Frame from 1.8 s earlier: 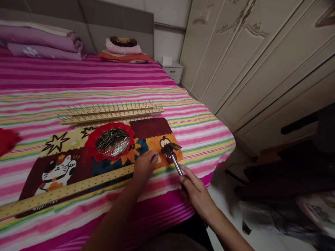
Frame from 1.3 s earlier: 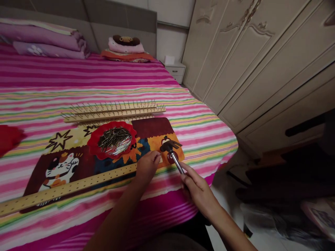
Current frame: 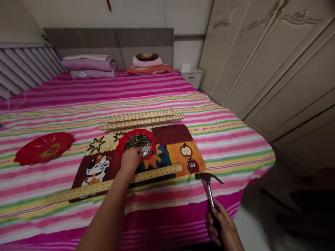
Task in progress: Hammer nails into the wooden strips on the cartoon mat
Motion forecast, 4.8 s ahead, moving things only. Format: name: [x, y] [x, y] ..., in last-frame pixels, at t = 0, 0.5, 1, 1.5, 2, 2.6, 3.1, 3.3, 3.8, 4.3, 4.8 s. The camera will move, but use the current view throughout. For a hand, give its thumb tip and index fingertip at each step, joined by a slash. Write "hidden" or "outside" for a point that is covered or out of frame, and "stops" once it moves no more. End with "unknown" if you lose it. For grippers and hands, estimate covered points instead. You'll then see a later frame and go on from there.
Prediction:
claw hammer with black grip: [211, 199] [211, 200] [211, 203] [211, 202] [211, 201] [209, 199] [208, 187] [202, 189] [208, 205] [211, 203] [210, 203]
small metal nail: hidden [142, 148] [156, 158] [174, 164] [178, 165] [180, 167] [180, 168] [179, 167] hidden hidden hidden
left hand: [142, 154]/[142, 155] [144, 150]/[142, 150] [155, 161]/[157, 156] [175, 165]/[174, 163] [178, 166]/[179, 164] [180, 167]/[181, 171] [179, 168]/[181, 172] [179, 168]/[179, 173] [164, 162]/[167, 159] [142, 152]/[143, 154] [157, 157]/[155, 155]
right hand: [211, 205]/[210, 197] [212, 204]/[210, 197] [212, 204]/[209, 197] [211, 204]/[209, 197] [211, 204]/[209, 197] [211, 204]/[206, 193] [214, 198]/[204, 180] [207, 198]/[197, 183] [210, 209]/[207, 200] [213, 207]/[210, 200] [213, 207]/[209, 199]

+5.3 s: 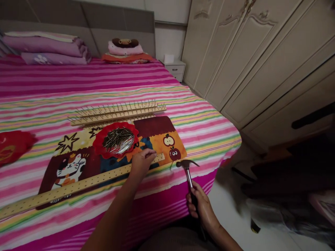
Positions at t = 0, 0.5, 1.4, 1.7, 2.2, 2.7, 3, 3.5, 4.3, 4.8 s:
claw hammer with black grip: [191, 184] [190, 184] [178, 168] [194, 179] [192, 183] [192, 183] [192, 184] [192, 184] [192, 183] [191, 181]
small metal nail: hidden hidden hidden hidden hidden [122, 143] [121, 141] [133, 148] [157, 157] [158, 158]
left hand: [157, 154]/[156, 154] [157, 154]/[157, 154] [156, 156]/[158, 157] [149, 154]/[152, 152] [123, 147]/[124, 148] [123, 144]/[123, 145] [123, 142]/[121, 141] [135, 151]/[134, 148] [157, 158]/[157, 157] [157, 159]/[159, 161]
right hand: [192, 187]/[189, 181] [191, 187]/[190, 181] [182, 173]/[177, 164] [193, 182]/[193, 175] [192, 186]/[191, 182] [191, 185]/[191, 182] [191, 185]/[190, 182] [192, 185]/[190, 182] [193, 185]/[190, 182] [192, 185]/[190, 177]

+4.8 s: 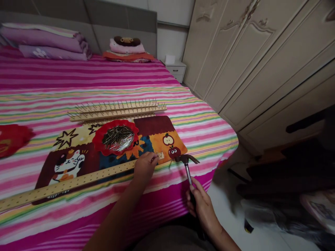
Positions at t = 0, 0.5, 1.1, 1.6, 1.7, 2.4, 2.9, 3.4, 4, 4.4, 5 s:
claw hammer with black grip: [189, 180] [177, 170] [178, 170] [184, 174] [178, 174] [189, 183] [189, 182] [189, 183] [189, 184] [189, 183] [190, 178]
small metal nail: hidden hidden hidden hidden hidden hidden hidden [121, 137] [150, 154] [151, 154] [154, 155]
left hand: [157, 157]/[158, 159] [158, 158]/[158, 161] [157, 158]/[158, 161] [158, 158]/[159, 162] [157, 158]/[159, 162] [125, 141]/[128, 141] [123, 141]/[124, 142] [122, 137]/[121, 137] [152, 155]/[149, 153] [152, 154]/[150, 153] [152, 156]/[153, 155]
right hand: [190, 184]/[188, 176] [181, 177]/[174, 168] [182, 177]/[175, 167] [184, 179]/[180, 169] [181, 179]/[177, 169] [189, 185]/[188, 181] [190, 184]/[188, 182] [189, 184]/[188, 182] [190, 184]/[188, 182] [191, 184]/[188, 182] [190, 183]/[188, 176]

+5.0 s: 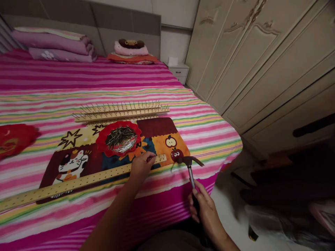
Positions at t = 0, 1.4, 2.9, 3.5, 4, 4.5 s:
claw hammer with black grip: [193, 182] [192, 182] [192, 182] [177, 178] [188, 178] [190, 180]
left hand: [154, 158]/[155, 157] [127, 147]/[128, 149] [154, 160]/[155, 160] [155, 162]/[157, 162] [154, 162]/[157, 162] [135, 145]/[137, 144]
right hand: [193, 187]/[190, 179] [191, 184]/[190, 179] [192, 183]/[190, 179] [182, 185]/[175, 174] [189, 184]/[185, 173] [190, 183]/[188, 178]

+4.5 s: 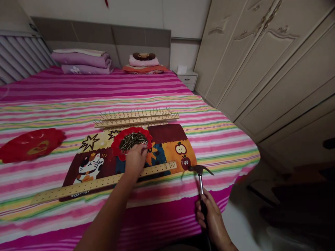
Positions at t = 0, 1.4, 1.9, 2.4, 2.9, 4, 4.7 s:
claw hammer with black grip: [202, 190] [202, 192] [202, 192] [202, 192] [182, 177] [203, 188] [203, 189]
small metal nail: hidden [147, 156] [159, 163] [162, 164] [163, 164] hidden hidden
left hand: [147, 150]/[149, 149] [148, 158]/[148, 154] [161, 162]/[159, 161] [161, 165]/[162, 164] [161, 165]/[162, 166] [137, 150]/[137, 153] [144, 162]/[146, 158]
right hand: [202, 194]/[200, 188] [201, 193]/[199, 188] [202, 193]/[198, 188] [202, 194]/[199, 186] [185, 185]/[177, 171] [202, 190]/[200, 186] [202, 190]/[200, 187]

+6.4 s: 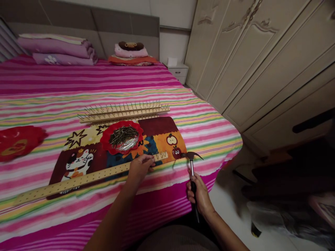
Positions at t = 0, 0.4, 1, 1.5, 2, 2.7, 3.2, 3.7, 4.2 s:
claw hammer with black grip: [193, 175] [193, 175] [172, 171] [191, 168] [190, 173] stops
small metal nail: hidden hidden hidden hidden hidden [126, 139] [136, 150] [145, 156] [148, 156]
left hand: [155, 159]/[154, 158] [154, 159]/[156, 159] [153, 160]/[156, 161] [148, 160]/[151, 158] [127, 141]/[129, 142] [128, 139]/[127, 140] [133, 154]/[136, 149] [147, 157]/[146, 156] [148, 157]/[149, 157]
right hand: [191, 176]/[189, 173] [191, 176]/[189, 173] [176, 178]/[169, 168] [191, 171]/[188, 164] [188, 175]/[188, 175] [189, 174]/[187, 171] stops

